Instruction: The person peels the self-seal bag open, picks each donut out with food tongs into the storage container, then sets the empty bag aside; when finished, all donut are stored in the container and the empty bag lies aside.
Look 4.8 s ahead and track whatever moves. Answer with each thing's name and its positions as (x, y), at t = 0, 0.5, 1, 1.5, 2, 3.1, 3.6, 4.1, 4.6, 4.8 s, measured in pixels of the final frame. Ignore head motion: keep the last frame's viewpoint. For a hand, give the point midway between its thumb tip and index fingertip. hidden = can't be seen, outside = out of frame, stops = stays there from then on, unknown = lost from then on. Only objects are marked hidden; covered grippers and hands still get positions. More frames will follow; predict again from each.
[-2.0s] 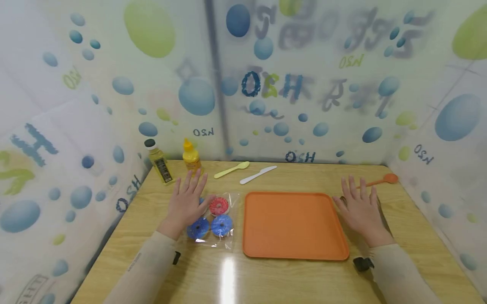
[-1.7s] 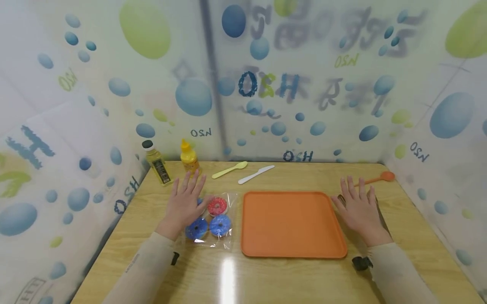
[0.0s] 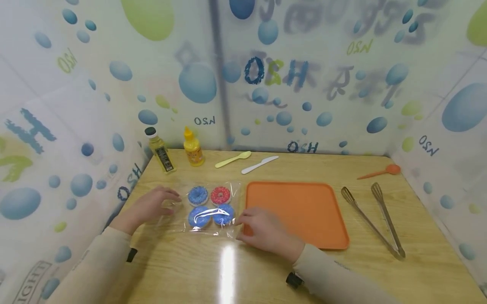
right hand: (231, 232) (223, 237) (225, 236) (228, 234) (230, 233) (234, 224) (226, 224) (230, 223) (239, 222) (244, 223)

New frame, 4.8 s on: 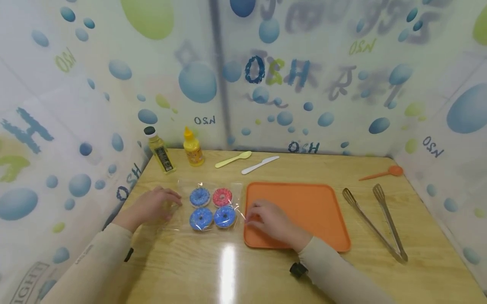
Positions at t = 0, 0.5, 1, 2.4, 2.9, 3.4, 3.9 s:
right hand: (243, 224) (248, 221) (236, 208) (244, 208) (245, 207) (237, 200) (237, 201)

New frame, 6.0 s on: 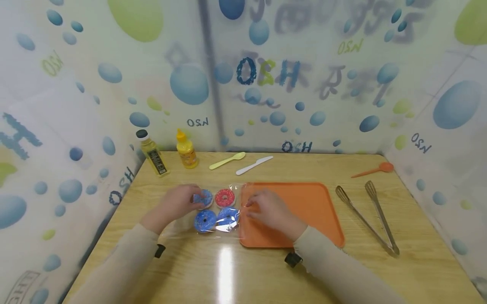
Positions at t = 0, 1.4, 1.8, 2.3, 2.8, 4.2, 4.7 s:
left hand: (200, 203) (214, 200) (212, 196) (213, 196) (214, 196) (212, 196) (210, 199)
right hand: (243, 211) (242, 217) (242, 212) (233, 204) (234, 202) (287, 202) (339, 201)

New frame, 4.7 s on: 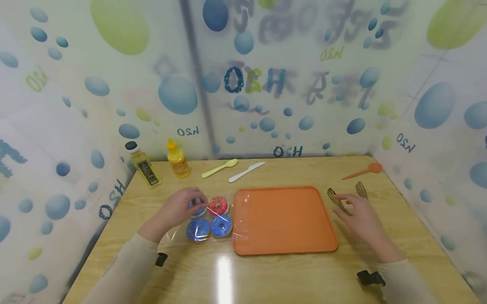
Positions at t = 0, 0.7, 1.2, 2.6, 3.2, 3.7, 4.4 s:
metal food tongs: (358, 209) (366, 220) (363, 219) (292, 213) (265, 211) (256, 205) (252, 207)
right hand: (330, 203) (355, 212) (359, 216) (289, 215) (261, 213) (251, 205) (244, 208)

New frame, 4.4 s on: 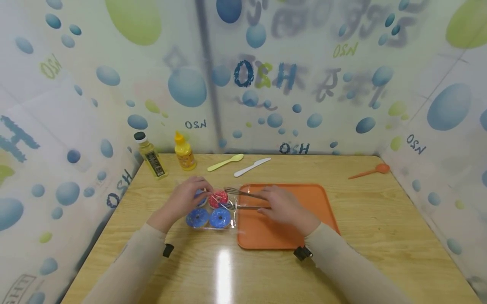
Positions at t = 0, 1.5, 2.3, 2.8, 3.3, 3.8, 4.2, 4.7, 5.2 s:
metal food tongs: (261, 203) (280, 208) (333, 206) (341, 207) (338, 206) (309, 213) (289, 213) (276, 209) (272, 210)
red sprinkled donut: (218, 198) (238, 199) (293, 193) (299, 195) stops
right hand: (250, 203) (275, 209) (330, 208) (338, 210) (335, 208) (306, 215) (285, 214) (272, 211) (268, 213)

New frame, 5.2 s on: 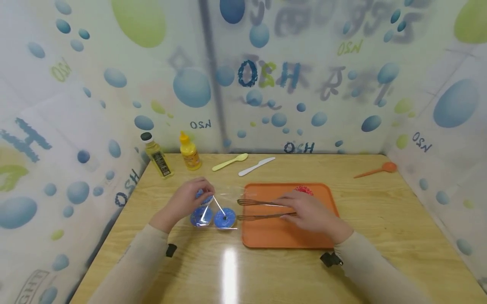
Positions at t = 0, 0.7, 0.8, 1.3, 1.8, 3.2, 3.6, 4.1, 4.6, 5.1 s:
metal food tongs: (276, 209) (265, 215) (265, 215) (278, 212) (306, 204) (308, 203) (284, 212) (266, 210) (268, 209) (251, 212)
blue sprinkled donut: (225, 219) (225, 219) (222, 221) (233, 213) (262, 198) (268, 193) stops
right hand: (273, 212) (260, 218) (260, 218) (274, 215) (302, 206) (303, 205) (280, 214) (261, 212) (262, 211) (244, 213)

